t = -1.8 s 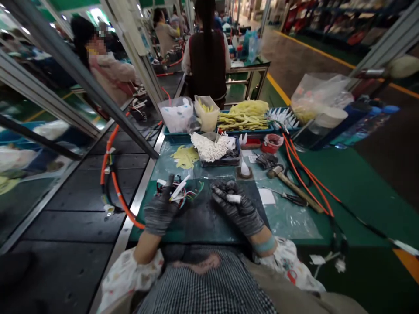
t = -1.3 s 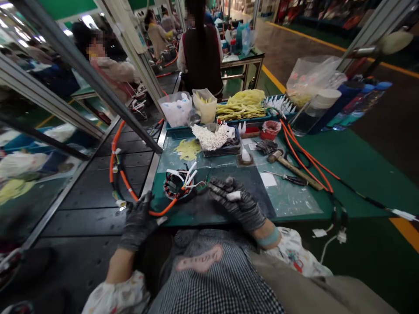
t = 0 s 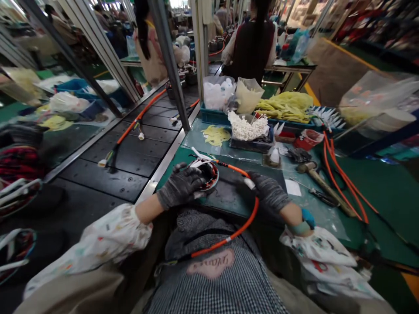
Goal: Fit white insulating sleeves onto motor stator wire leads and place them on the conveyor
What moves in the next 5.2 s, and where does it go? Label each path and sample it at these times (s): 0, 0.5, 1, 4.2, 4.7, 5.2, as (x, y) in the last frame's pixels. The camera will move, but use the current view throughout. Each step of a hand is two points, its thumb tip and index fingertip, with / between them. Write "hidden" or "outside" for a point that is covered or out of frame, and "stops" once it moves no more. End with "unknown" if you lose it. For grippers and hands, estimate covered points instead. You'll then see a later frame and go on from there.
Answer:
curved yellow insulation piece: hidden hidden hidden (197, 122) (213, 181) hidden
left hand: (202, 189)/(205, 182) (194, 175)/(204, 182) (197, 179)/(198, 174) (193, 129)/(192, 127) (207, 190)/(211, 182) (191, 195)/(197, 191)
right hand: (245, 178)/(242, 173) (209, 182)/(211, 178) (227, 179)/(225, 168) unknown

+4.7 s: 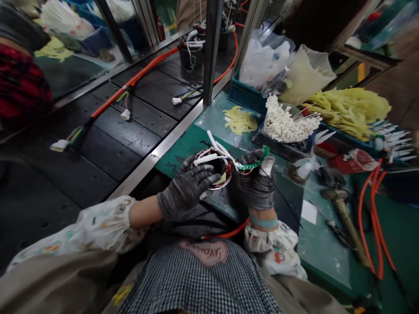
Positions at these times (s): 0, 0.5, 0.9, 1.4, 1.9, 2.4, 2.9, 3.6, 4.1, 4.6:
motor stator with orange cable and white-sleeved leads: (213, 170) (209, 166) (210, 177) (212, 191) (226, 190) (224, 190) (223, 187) (235, 188) (231, 173) (223, 166)
left hand: (212, 187)/(219, 179) (193, 189)/(200, 187) (208, 194)/(220, 153) (209, 207)/(216, 165) (222, 212)/(238, 178) (218, 215)/(236, 179) (224, 219)/(222, 173) (232, 202)/(241, 172) (228, 187)/(234, 152) (216, 174)/(225, 175)
right hand: (266, 157)/(250, 153) (206, 177)/(201, 170) (202, 193)/(199, 186) (206, 209)/(197, 206) (228, 198)/(236, 172) (220, 200)/(234, 171) (221, 202)/(235, 173) (238, 205)/(235, 197) (232, 186)/(226, 180) (262, 153)/(255, 148)

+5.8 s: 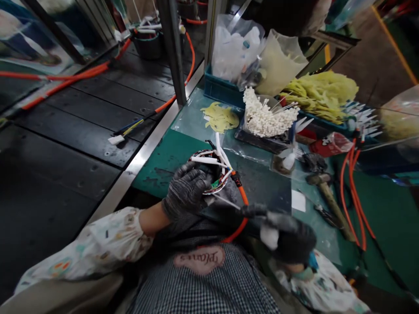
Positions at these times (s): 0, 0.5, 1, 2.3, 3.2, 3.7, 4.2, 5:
white cable tie: (227, 202) (227, 207) (225, 206) (217, 192) (214, 193) (220, 190) (225, 188) (238, 162)
left hand: (213, 191)/(213, 184) (214, 191)/(210, 188) (214, 190)/(212, 184) (216, 190)/(210, 189) (218, 190)/(218, 186) (219, 190)/(220, 184) (193, 184)/(209, 189) (213, 191)/(208, 186)
right hand: (256, 209)/(236, 214) (256, 234)/(236, 225) (245, 233)/(226, 222) (218, 179)/(215, 177) (217, 200)/(211, 202) (213, 169)/(206, 172) (214, 167)/(210, 156) (245, 112)/(244, 108)

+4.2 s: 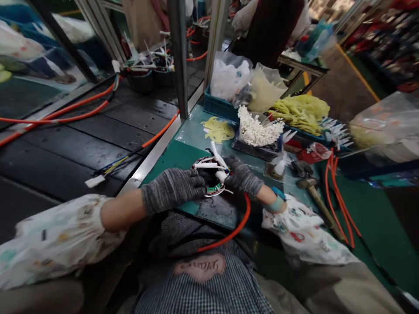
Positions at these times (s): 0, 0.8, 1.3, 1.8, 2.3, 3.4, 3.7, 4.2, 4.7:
white cable tie: (225, 191) (235, 167) (237, 167) (237, 167) (238, 167) (237, 167) (238, 166) (233, 170) (233, 166)
white cable tie: hidden hidden (251, 196) (241, 202) (222, 208) (215, 197) (215, 193) hidden hidden
left hand: (196, 188)/(210, 193) (214, 195)/(209, 190) (216, 196)/(213, 189) (217, 197)/(211, 188) (216, 199)/(213, 190) (215, 197)/(214, 189) (217, 196)/(215, 189) (212, 199)/(212, 196) (215, 168)/(209, 159)
right hand: (214, 172)/(210, 163) (239, 125)/(239, 122) (272, 165)/(280, 172) (272, 197)/(269, 201) (229, 231)/(225, 229) (218, 185)/(215, 184) (221, 203)/(214, 205) (247, 164)/(244, 164) (274, 164)/(276, 165)

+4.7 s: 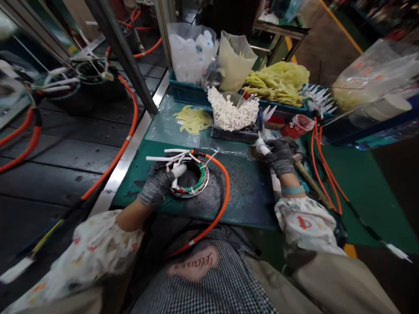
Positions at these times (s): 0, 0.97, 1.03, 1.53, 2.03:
motor stator with orange cable and white-sleeved leads: (190, 176) (189, 192) (189, 191) (190, 190) (209, 173)
white cable tie: (211, 158) (227, 209) (223, 210) (220, 202) (234, 183)
white cable tie: hidden (200, 231) (199, 230) (204, 227) (222, 213)
small white glue bottle: (261, 144) (212, 213) (212, 214) (215, 211) (235, 196)
left hand: (189, 164)/(186, 155) (189, 201)/(194, 180) (186, 206)/(192, 183) (194, 200)/(197, 177) (224, 171)/(223, 159)
right hand: (259, 146)/(262, 146) (208, 216)/(204, 203) (206, 216)/(204, 205) (210, 210)/(209, 201) (227, 195)/(224, 189)

